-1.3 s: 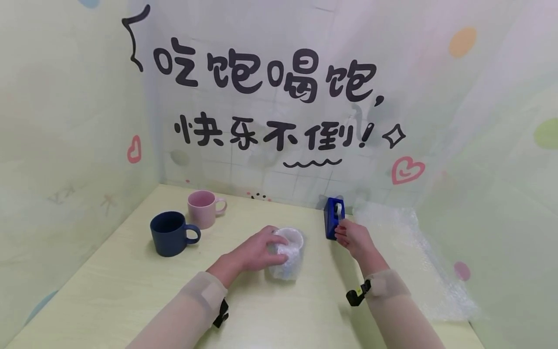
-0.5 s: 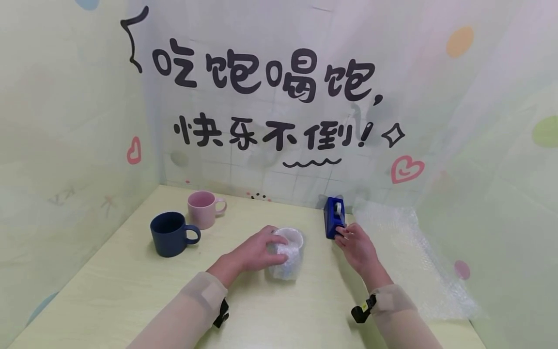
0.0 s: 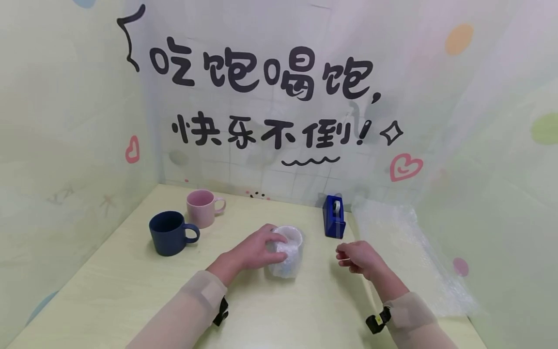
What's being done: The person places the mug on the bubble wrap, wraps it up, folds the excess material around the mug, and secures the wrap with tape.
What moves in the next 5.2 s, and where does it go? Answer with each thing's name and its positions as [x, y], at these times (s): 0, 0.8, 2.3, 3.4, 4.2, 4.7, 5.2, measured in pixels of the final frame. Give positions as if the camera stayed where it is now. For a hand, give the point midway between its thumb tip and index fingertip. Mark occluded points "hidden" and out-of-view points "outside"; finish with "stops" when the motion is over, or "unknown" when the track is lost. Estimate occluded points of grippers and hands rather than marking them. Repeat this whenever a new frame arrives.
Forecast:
strip of clear tape: [337, 252] [331, 254] [331, 235] [301, 228] [290, 222] [290, 220] [290, 217]
right hand: [328, 250] [329, 254] [324, 234] [295, 219] [284, 213] stops

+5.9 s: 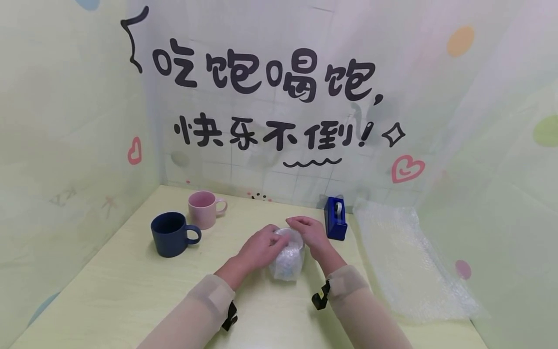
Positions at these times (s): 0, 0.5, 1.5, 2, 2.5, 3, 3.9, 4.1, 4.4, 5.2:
white mug in bubble wrap: [287, 256] [288, 256] [290, 257] [289, 258] [289, 258] [288, 255] [288, 248] [289, 248] [294, 240] [309, 207]
left hand: [280, 244] [282, 244] [284, 241] [286, 247] [284, 245] [281, 233] [268, 236] [269, 240] [273, 232] [291, 212]
right hand: [280, 221] [287, 218] [280, 228] [280, 230] [281, 229] [294, 223] [296, 259] [301, 254] [305, 243] [310, 215]

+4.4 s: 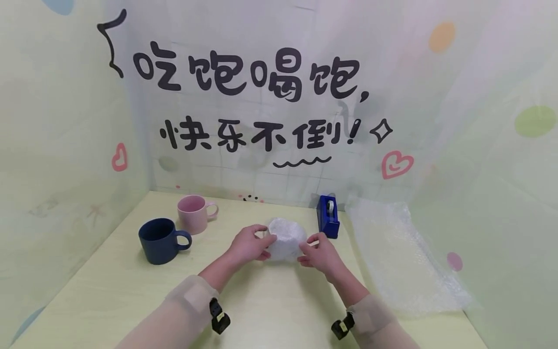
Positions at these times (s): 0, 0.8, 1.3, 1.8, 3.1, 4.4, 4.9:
white mug in bubble wrap: [285, 240] [299, 207] stops
bubble wrap sheet: [400, 255] [400, 255] [400, 255] [400, 255] [391, 235] [271, 271] [271, 271]
left hand: [264, 233] [282, 212] [272, 223] [245, 250] [238, 254] [220, 279] [220, 280]
right hand: [297, 243] [301, 214] [316, 222] [377, 273] [369, 264] [314, 292] [315, 293]

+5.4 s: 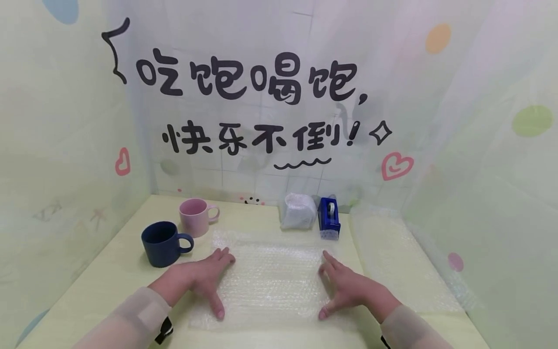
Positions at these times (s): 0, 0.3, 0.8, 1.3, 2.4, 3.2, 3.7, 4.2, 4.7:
dark blue mug: [161, 244] [161, 244] [161, 244] [161, 244] [161, 244] [162, 243] [163, 228] [248, 214] [283, 248]
left hand: [222, 284] [222, 283] [223, 282] [224, 283] [173, 224] [155, 240] [159, 224] [241, 212] [275, 244]

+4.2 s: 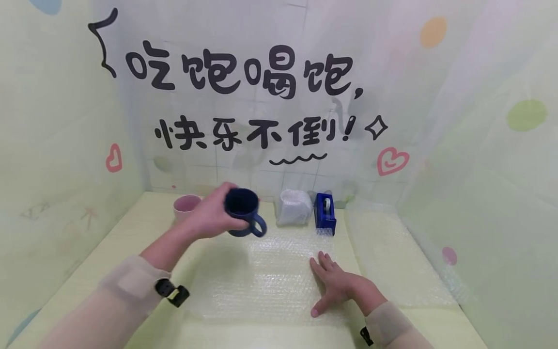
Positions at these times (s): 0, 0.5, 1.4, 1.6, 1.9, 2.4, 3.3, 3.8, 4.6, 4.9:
dark blue mug: [242, 211] [278, 245] [283, 252] stops
left hand: [235, 209] [270, 241] [275, 250] [276, 251] [276, 252] [275, 253] [276, 253] [273, 253] [207, 230] [225, 224]

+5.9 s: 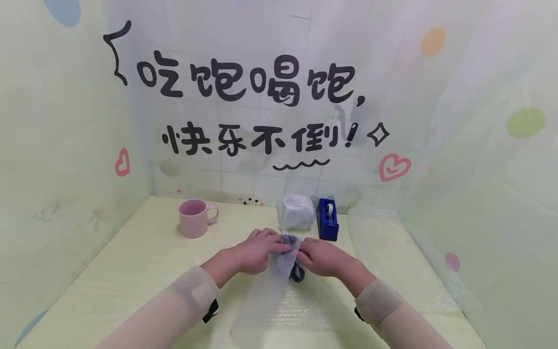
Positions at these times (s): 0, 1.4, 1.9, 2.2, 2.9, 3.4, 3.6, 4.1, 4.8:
bubble wrap sheet: [276, 288] [280, 290] [288, 290] [288, 291] [290, 292] [292, 278] [292, 278] [292, 278] [277, 275]
right hand: [291, 257] [280, 257] [280, 256] [280, 255] [279, 252] [276, 331] [274, 328] [267, 331] [264, 277]

